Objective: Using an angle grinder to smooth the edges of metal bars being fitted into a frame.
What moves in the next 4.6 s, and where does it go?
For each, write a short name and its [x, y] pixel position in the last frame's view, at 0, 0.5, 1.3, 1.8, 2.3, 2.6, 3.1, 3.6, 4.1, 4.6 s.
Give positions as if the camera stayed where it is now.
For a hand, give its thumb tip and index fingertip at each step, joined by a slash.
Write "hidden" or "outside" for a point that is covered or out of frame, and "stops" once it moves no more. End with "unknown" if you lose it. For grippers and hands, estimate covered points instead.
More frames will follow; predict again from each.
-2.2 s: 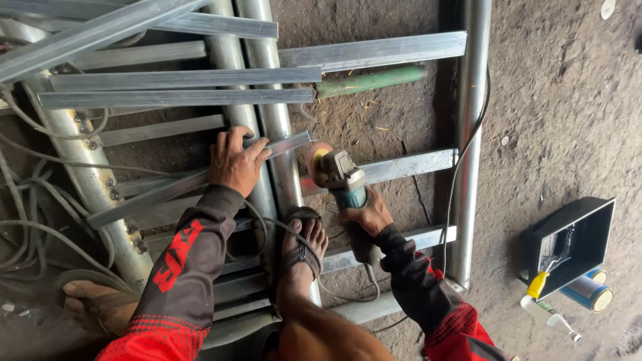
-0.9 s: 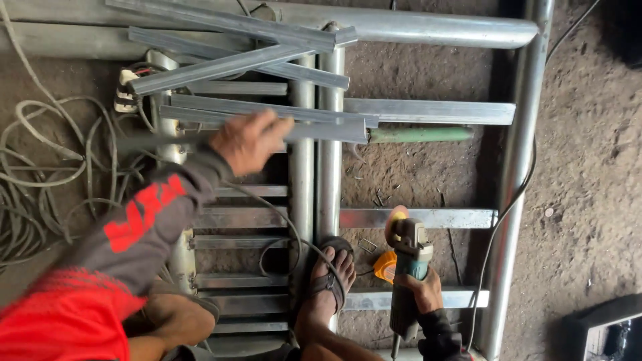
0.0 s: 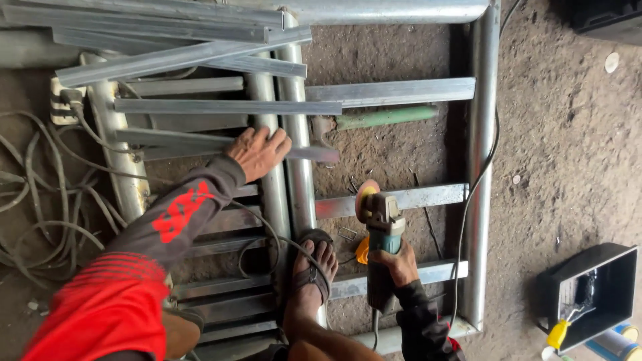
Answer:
angle grinder: [383, 244] [391, 243] [358, 210] [377, 242] [378, 234] [379, 232] [376, 233] [368, 223] [384, 246] [370, 240]
square metal bar: [227, 144] [279, 140] [222, 198] [234, 197] [174, 99] [219, 204] [255, 213] [256, 198] [259, 190] [187, 90]
left hand: [281, 146]/[280, 141] [322, 137]/[325, 125] [276, 189]/[280, 171] [278, 188]/[276, 170] [154, 94]/[151, 81] [201, 214]/[194, 210] [289, 204]/[287, 184] [288, 185]/[286, 174] [287, 183]/[296, 164] [266, 116]/[274, 96]
right hand: [363, 255]/[378, 242] [379, 252]/[390, 242] [340, 227]/[355, 215] [359, 252]/[373, 242] [372, 250]/[376, 237] [371, 249]/[378, 227] [365, 240]/[374, 227] [353, 232]/[366, 222] [378, 255]/[380, 245] [368, 257]/[371, 245]

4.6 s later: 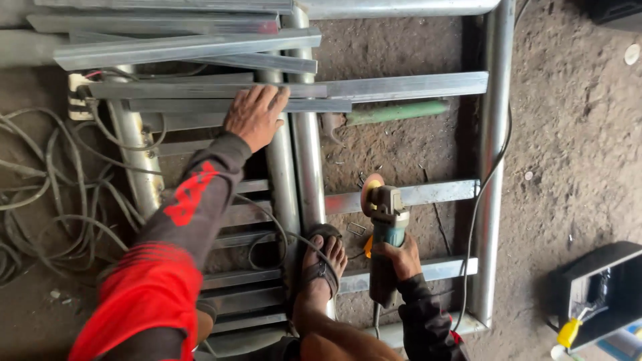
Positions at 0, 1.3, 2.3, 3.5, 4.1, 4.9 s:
angle grinder: [386, 237] [406, 235] [435, 267] [407, 222] [384, 206] [382, 211]
square metal bar: [208, 91] [220, 108] stops
square metal bar: [239, 105] [239, 105] [243, 161] [262, 220] [255, 220] [257, 215]
left hand: [282, 114]/[290, 95] [381, 296]/[366, 278] [290, 158]/[280, 144] [382, 292]/[373, 253] [308, 195]/[305, 177] [309, 186]/[306, 174]
right hand: [383, 253]/[387, 242] [399, 240]/[402, 233] [436, 267]/[427, 261] [401, 226]/[400, 209] [364, 222]/[378, 204] [364, 227]/[376, 208]

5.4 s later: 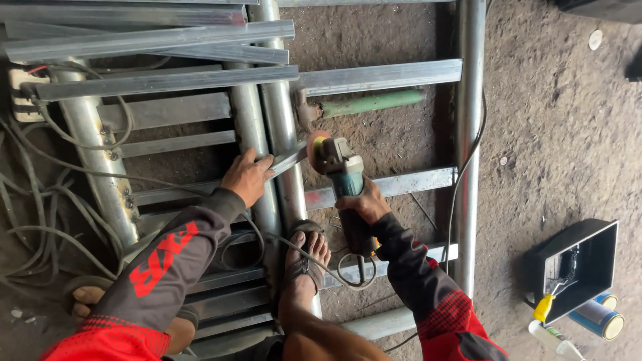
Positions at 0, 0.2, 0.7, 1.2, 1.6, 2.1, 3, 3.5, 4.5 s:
angle grinder: [347, 191] [352, 203] [348, 200] [348, 193] [363, 211] [373, 225] [346, 193] [356, 207] [350, 192]
square metal bar: [221, 203] [223, 204] [219, 203] [218, 202] [236, 172] [189, 175] [203, 190] [208, 191] [208, 186]
left hand: [274, 171]/[270, 160] [274, 172]/[270, 161] [274, 168]/[271, 159] [275, 167]/[271, 160] [265, 153]/[256, 144] [128, 186]/[136, 199] [266, 168]/[262, 151] [269, 163]/[267, 153] [272, 162]/[267, 156]
right hand: [329, 206]/[341, 189] [335, 218]/[346, 202] [332, 215]/[344, 198] [331, 209]/[344, 190] [345, 225]/[359, 212] [356, 235]/[369, 221] [330, 208]/[343, 190] [337, 220]/[351, 204] [334, 209]/[347, 192]

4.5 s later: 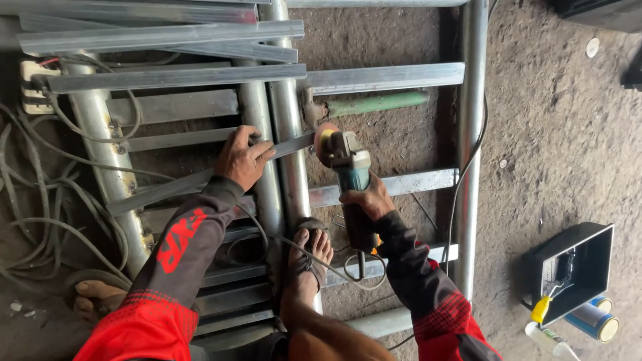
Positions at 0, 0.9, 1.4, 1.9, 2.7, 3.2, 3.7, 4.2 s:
angle grinder: [352, 185] [386, 231] [417, 275] [433, 328] [387, 209] [386, 212] [403, 176] [406, 165]
square metal bar: [212, 173] [250, 187] [250, 187] [227, 192] [206, 201] stops
left hand: [275, 152]/[270, 147] [366, 290]/[351, 271] [369, 300]/[379, 265] [258, 180]/[267, 164] [350, 287]/[340, 246] [346, 274]/[339, 240] [328, 245]/[330, 223] [304, 207]/[307, 196]
right hand: [336, 201]/[348, 185] [381, 236]/[390, 225] [405, 272]/[413, 279] [441, 330]/[432, 324] [372, 215]/[374, 203] [367, 215]/[368, 205] [403, 172]/[400, 171] [396, 161]/[412, 169]

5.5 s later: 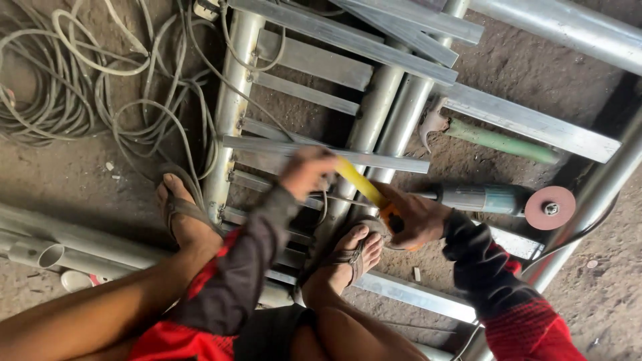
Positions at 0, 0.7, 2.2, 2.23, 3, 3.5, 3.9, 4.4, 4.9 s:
angle grinder: [497, 201] [497, 201] [497, 201] [497, 201] [520, 239] [503, 255] [471, 256] [448, 231] [449, 232]
square metal bar: [326, 154] [326, 154] [326, 154] [326, 154] [326, 154] [326, 154] [316, 151] [317, 144] [319, 144]
orange tape measure: [396, 219] [484, 193] [408, 282] [404, 286] [407, 269] stops
left hand: [337, 159]/[331, 161] [226, 131]/[227, 127] [390, 202]/[407, 179] [385, 196]/[400, 175] [458, 271]/[459, 213] [416, 287]/[442, 248] [399, 175]/[399, 160] [395, 172]/[397, 159] [398, 167]/[397, 160]
right hand: [397, 238]/[377, 188] [451, 168]/[454, 172] [400, 245]/[403, 235] [399, 247]/[403, 239] [496, 213]/[510, 216] [488, 261]/[500, 234] [438, 259]/[461, 249] [422, 235]/[441, 234] [422, 232]/[442, 233]

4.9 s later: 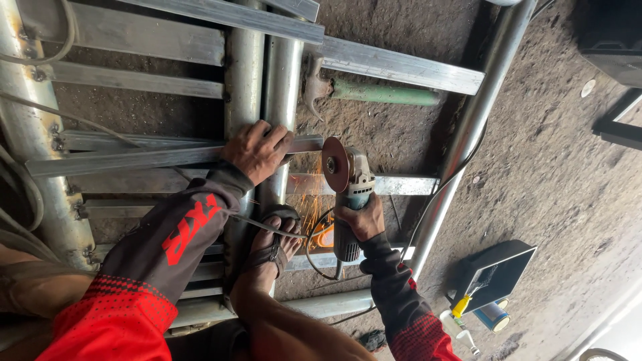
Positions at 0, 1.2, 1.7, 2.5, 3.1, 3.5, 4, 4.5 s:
angle grinder: [351, 201] [355, 191] [356, 187] [356, 189] [357, 186] [353, 185] [354, 185] [354, 190]
square metal bar: [176, 155] [176, 155] [176, 156] [177, 153] [178, 154] [171, 144] [172, 133] [177, 137]
left hand: [287, 144]/[283, 137] [289, 144]/[281, 143] [290, 143]/[283, 142] [292, 143]/[287, 142] [289, 143]/[289, 139] [290, 143]/[287, 140] [292, 140]/[283, 147] [287, 138]/[285, 150]
right hand: [327, 207]/[346, 201] [334, 202]/[351, 195] [337, 198]/[354, 192] [335, 201]/[350, 194] [335, 201]/[350, 193] [341, 188]/[353, 189] [335, 203]/[351, 199] [331, 213]/[353, 207]

